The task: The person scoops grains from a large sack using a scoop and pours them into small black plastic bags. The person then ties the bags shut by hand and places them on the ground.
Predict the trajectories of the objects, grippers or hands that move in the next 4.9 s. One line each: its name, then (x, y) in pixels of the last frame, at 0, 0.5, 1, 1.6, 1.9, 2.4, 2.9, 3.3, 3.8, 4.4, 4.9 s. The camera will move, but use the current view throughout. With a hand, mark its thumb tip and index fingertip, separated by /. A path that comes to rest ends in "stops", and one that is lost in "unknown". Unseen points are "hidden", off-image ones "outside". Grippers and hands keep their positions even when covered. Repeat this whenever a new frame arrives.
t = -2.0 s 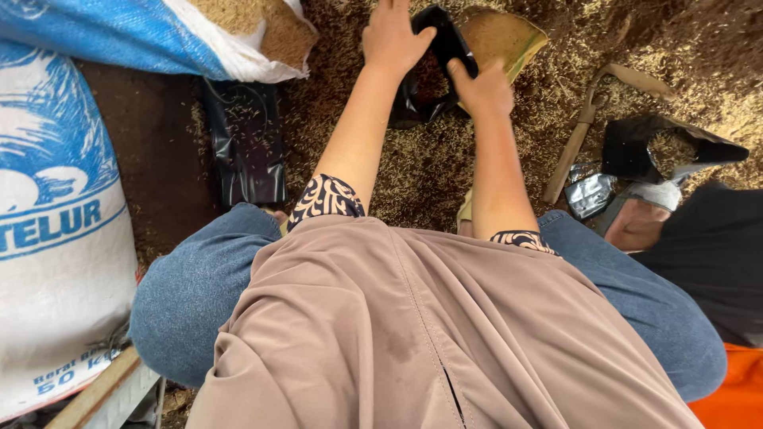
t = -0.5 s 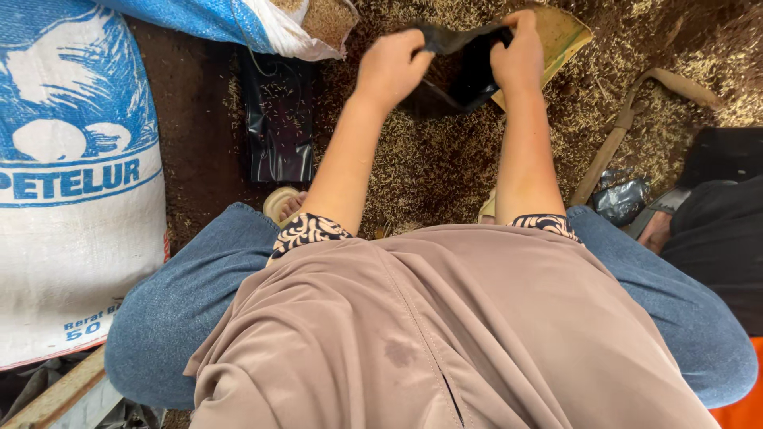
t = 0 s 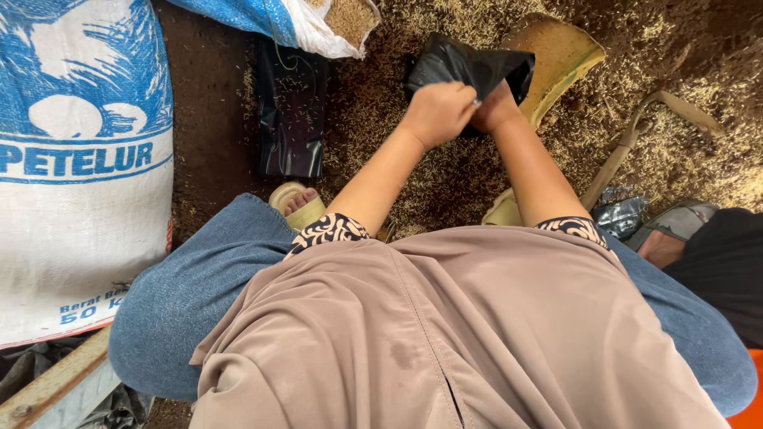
black plastic bag: (467, 72) (470, 75) (451, 72) (447, 75) (455, 72) (442, 68) (445, 70) (469, 69) (469, 69) (469, 69) (453, 70)
yellow plastic scoop: (558, 62) (558, 62) (558, 62) (558, 62) (558, 62) (558, 62) (543, 70) (573, 53) (546, 27) (544, 40) (567, 39)
left hand: (474, 103)/(465, 103) (446, 70)/(438, 59) (400, 65)/(377, 44) (438, 76)/(426, 27) (430, 52)/(424, 54) (408, 38)/(394, 49) (425, 17)/(416, 22) outside outside outside (438, 50)/(429, 39)
right hand: (463, 97)/(460, 82) (450, 89)/(451, 62) (413, 96)/(411, 70) (486, 63)/(484, 56) (480, 89)/(489, 81) (493, 59)/(497, 61) (558, 64)/(598, 69) (596, 66)/(629, 54) (562, 39)/outside (581, 14)/(577, 25) (621, 15)/(612, 28)

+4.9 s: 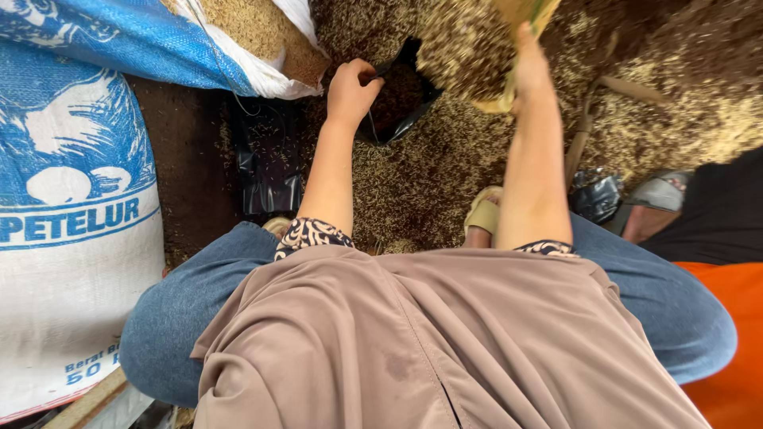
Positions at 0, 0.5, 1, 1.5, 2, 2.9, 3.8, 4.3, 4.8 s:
black plastic bag: (398, 95) (401, 94) (405, 91) (400, 87) (394, 99) (395, 80) (424, 100) (422, 104) (449, 93)
yellow plastic scoop: (489, 50) (454, 61) (503, 54) (506, 71) stops
left hand: (381, 81)/(372, 73) (391, 58)/(384, 65) (375, 61)/(367, 64) (367, 76)/(355, 85) (345, 74)/(338, 86) (348, 69)/(358, 75) (371, 103)/(374, 96) (378, 133)/(384, 120) unknown
right hand: (525, 22)/(527, 32) (446, 65)/(508, 66) (506, 29)/(577, 15) (428, 81)/(444, 82) (452, 85)/(451, 87) (395, 78)/(400, 79) (423, 76)/(432, 83) (423, 76)/(423, 74) (471, 107)/(487, 121)

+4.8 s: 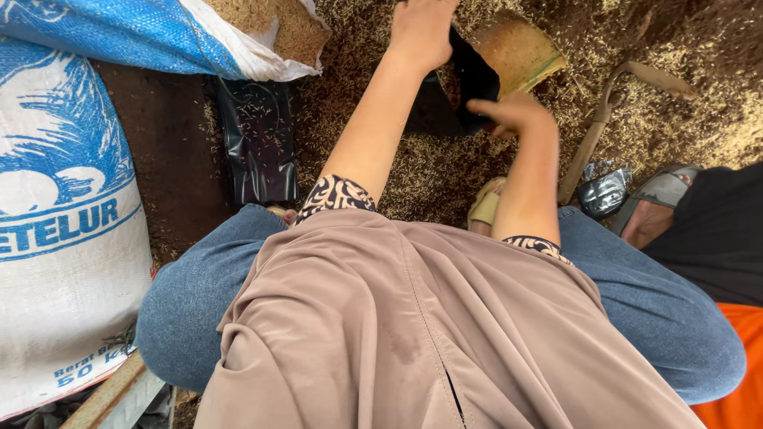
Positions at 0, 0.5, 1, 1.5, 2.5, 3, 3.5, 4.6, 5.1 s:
black plastic bag: (453, 89) (418, 78) (399, 65) (425, 82) (415, 74) (395, 72) (398, 83) (403, 75) (399, 86)
yellow plastic scoop: (520, 57) (520, 57) (520, 57) (520, 57) (520, 57) (520, 57) (494, 87) (533, 77) (461, 60)
right hand: (476, 106)/(492, 120) (457, 38)/(450, 30) (398, 70)/(420, 75) (445, 83)/(440, 79) (431, 61)/(412, 51) (420, 58)/(409, 52) (497, 110)/(511, 101) (552, 92)/(562, 75) (476, 67)/(527, 25)

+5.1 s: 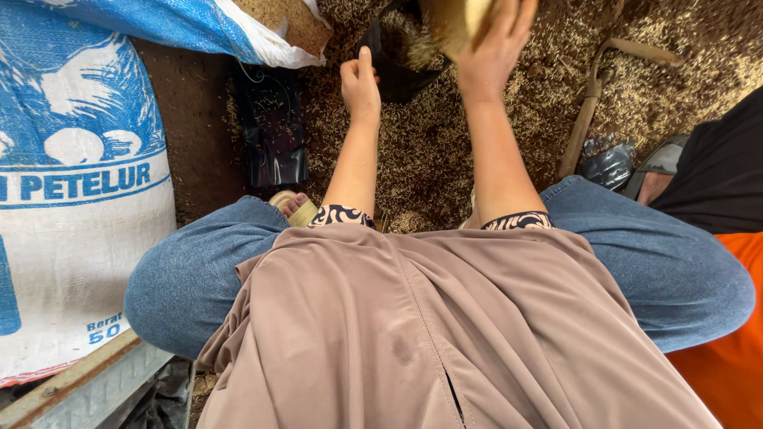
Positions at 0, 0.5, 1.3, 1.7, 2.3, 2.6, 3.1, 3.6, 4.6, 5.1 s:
black plastic bag: (403, 54) (421, 40) (404, 49) (409, 44) (659, 57) (691, 134) (683, 154) stops
yellow plastic scoop: (459, 24) (513, 54) (518, 69) stops
black plastic bag: (272, 126) (272, 126) (272, 126) (272, 126) (272, 126) (272, 126) (272, 126) (272, 126) (263, 105) (263, 110)
left hand: (364, 50)/(368, 69) (399, 27)/(376, 32) (363, 36)/(357, 49) (369, 38)/(360, 54) (440, 24)/(440, 33) (433, 37)/(430, 46) (378, 9)/(364, 5) (342, 99)/(334, 96) (299, 150)/(283, 143) (285, 151)/(284, 148)
right hand: (474, 32)/outside (486, 41)/(502, 40) (452, 38)/(454, 45) (442, 63)/(437, 79) (727, 51)/(710, 44) (679, 126)/(660, 127) (319, 247)/(334, 245) outside (343, 67)/(333, 80) (324, 118)/(318, 119)

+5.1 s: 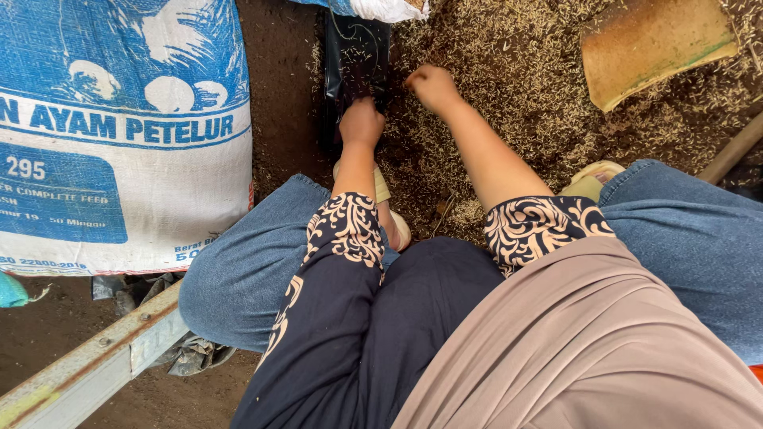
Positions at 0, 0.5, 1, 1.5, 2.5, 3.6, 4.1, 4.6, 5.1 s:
black plastic bag: (358, 66) (360, 73) (358, 74) (363, 68) (439, 56) (514, 58) (528, 71) (553, 25) (491, 21)
left hand: (371, 110)/(370, 108) (367, 100)/(356, 96) (340, 87)/(337, 89) (353, 71)/(348, 74) (424, 88)/(418, 85) (473, 35)/(470, 32) (488, 33)/(484, 36) (543, 62)/(529, 24) (466, 13)/(473, 29)
right hand: (416, 79)/(409, 81) (395, 123)/(377, 99) (405, 104)/(389, 81) (397, 106)/(384, 82) (469, 31)/(464, 38) (571, 26)/(575, 35) (589, 10)/(594, 7) (584, 12)/(580, 16) (506, 10)/(504, 18)

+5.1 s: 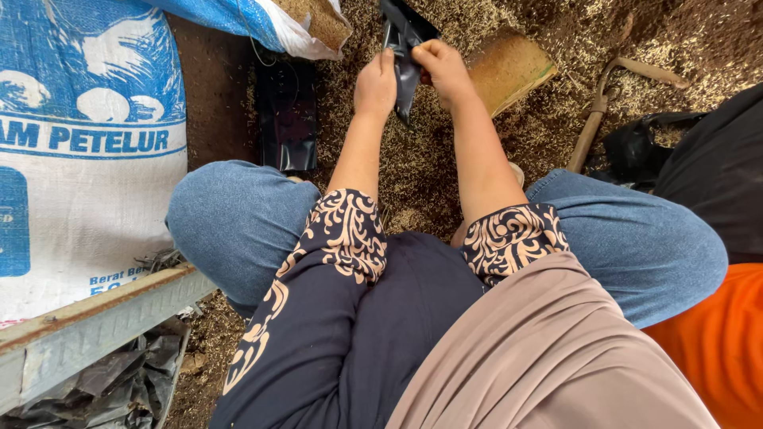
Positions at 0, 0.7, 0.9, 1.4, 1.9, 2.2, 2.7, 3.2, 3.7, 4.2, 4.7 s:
black plastic bag: (403, 54) (416, 51) (408, 53) (406, 71) (403, 60) (427, 80) (423, 84) (416, 93) (388, 76) (425, 39) (457, 60)
left hand: (384, 50)/(392, 65) (386, 52)/(379, 49) (388, 79)/(374, 75) (363, 89)/(359, 83) (363, 70)/(357, 69) (397, 89)/(396, 74) (383, 91)/(380, 82) (388, 85)/(365, 64) (346, 74)/(344, 62) (357, 41)/(344, 35) (375, 83)/(359, 78)
right hand: (414, 50)/(414, 56) (414, 59)/(422, 59) (413, 72)/(421, 64) (442, 85)/(452, 69) (449, 33)/(451, 38) (406, 78)/(403, 70) (401, 107)/(405, 86) (397, 117)/(401, 102) (397, 93)/(392, 78) (450, 28)/outside (538, 70)/(570, 76)

